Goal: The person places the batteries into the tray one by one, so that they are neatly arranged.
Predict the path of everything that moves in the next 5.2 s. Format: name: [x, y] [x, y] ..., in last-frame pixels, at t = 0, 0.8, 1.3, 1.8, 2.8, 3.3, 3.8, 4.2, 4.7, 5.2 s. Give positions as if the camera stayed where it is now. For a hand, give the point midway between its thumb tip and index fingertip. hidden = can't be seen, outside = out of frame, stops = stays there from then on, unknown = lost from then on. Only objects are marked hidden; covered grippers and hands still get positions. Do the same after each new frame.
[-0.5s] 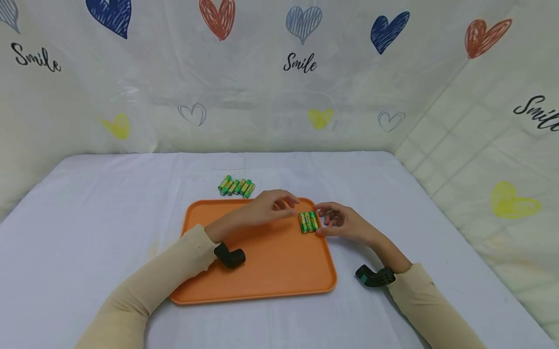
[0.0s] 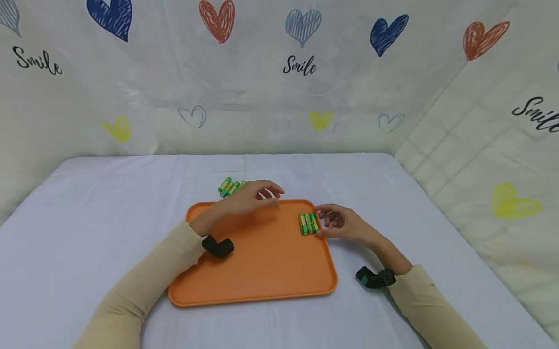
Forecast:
green and yellow battery: [224, 184] [224, 184] [224, 184] [224, 184] [224, 184] [222, 185] [221, 183] [223, 181] [230, 177] [241, 177]
left hand: [288, 198] [258, 182] [243, 176] [235, 179] [229, 184] [230, 187] [229, 184] [231, 182] [239, 179] [249, 179]

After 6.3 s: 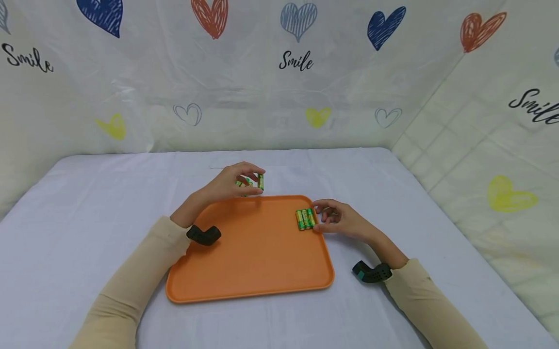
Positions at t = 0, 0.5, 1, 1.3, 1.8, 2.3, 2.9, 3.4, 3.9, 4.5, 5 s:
green and yellow battery: [260, 181] [276, 195] [287, 210] [292, 219] [295, 222] [295, 220] [295, 221] [285, 222] stops
left hand: [270, 184] [285, 197] [294, 211] [297, 214] [301, 221] [305, 224] [303, 218] [295, 214] [283, 208] [265, 194] [247, 184]

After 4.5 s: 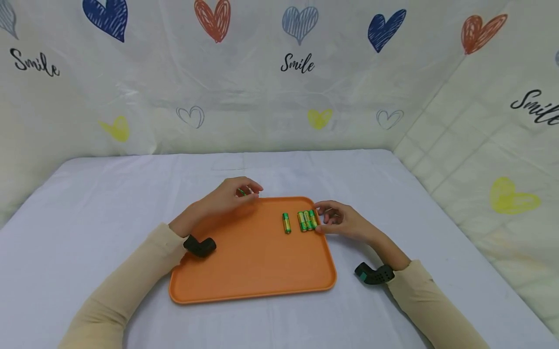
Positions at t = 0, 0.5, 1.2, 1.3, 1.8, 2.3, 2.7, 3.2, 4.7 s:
green and yellow battery: [227, 187] [227, 187] [227, 187] [227, 187] [228, 187] [226, 186] [228, 183] [235, 184] [264, 195]
left hand: [267, 195] [249, 186] [238, 188] [237, 188] [235, 188] [234, 186] [235, 185] [243, 185] [273, 197]

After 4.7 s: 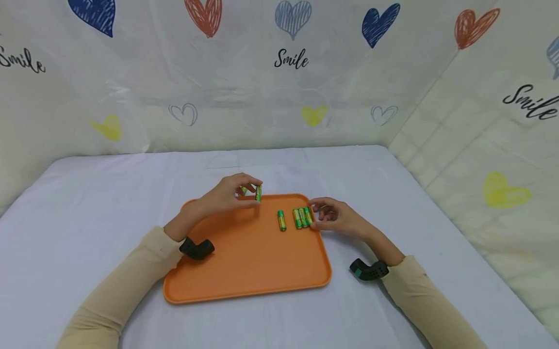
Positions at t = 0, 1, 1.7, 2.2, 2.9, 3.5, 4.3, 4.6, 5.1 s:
green and yellow battery: [281, 220] [281, 220] [289, 220] stops
green and yellow battery: [259, 193] [273, 216] [283, 219] stops
left hand: [267, 195] [283, 218] [293, 222] [298, 223] [295, 220] [281, 208] [264, 190] [252, 181] [237, 182]

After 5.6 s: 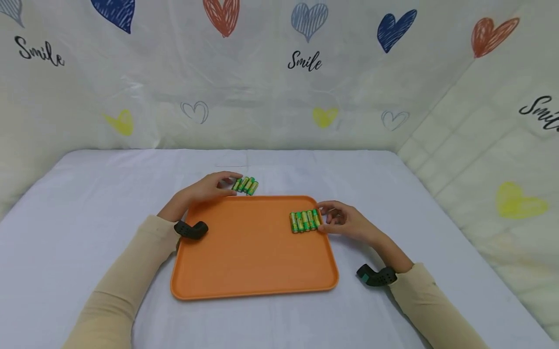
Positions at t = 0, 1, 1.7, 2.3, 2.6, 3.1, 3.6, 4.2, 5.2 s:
green and yellow battery: [237, 184] [236, 180] [249, 184] [260, 189] [265, 193] [276, 206] [285, 217] stops
left hand: [246, 185] [246, 182] [256, 185] [269, 191] [274, 195] [285, 208] [297, 219] [299, 222] [302, 222]

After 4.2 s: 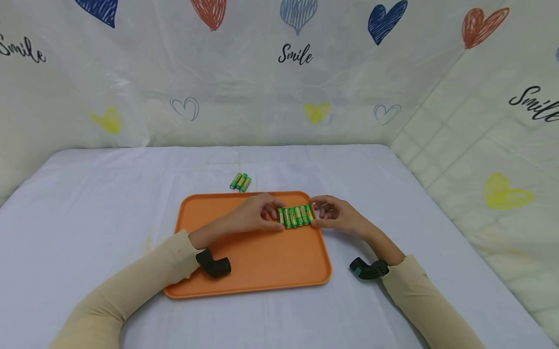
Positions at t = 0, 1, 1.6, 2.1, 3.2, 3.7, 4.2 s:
left hand: [291, 218] [295, 218] [293, 213] [286, 205] [259, 184] [249, 182] [244, 181]

